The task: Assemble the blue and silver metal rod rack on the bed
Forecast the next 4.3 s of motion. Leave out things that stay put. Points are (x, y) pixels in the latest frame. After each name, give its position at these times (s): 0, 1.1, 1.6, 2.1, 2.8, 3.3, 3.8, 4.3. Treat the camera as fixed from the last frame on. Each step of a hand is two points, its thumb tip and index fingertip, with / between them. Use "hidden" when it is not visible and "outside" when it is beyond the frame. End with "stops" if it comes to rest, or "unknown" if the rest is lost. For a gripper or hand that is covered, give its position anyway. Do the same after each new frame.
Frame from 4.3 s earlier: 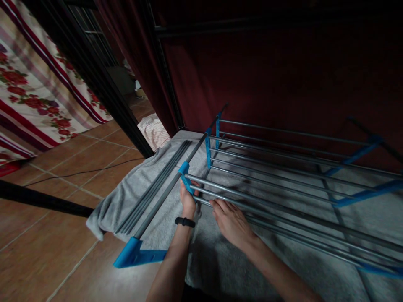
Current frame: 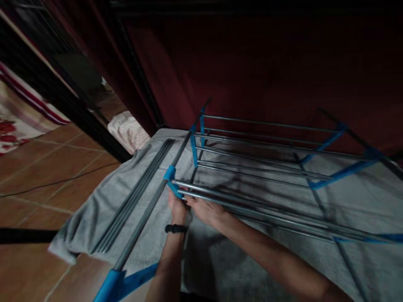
silver metal rod: (258, 220) (256, 219) (241, 211) (249, 213) (267, 215) (275, 218) stops
right hand: (189, 200)/(183, 195) (186, 203)/(181, 195) (212, 214)/(206, 199) (349, 251)/(354, 243) (396, 235)/(402, 220) (402, 231)/outside unknown

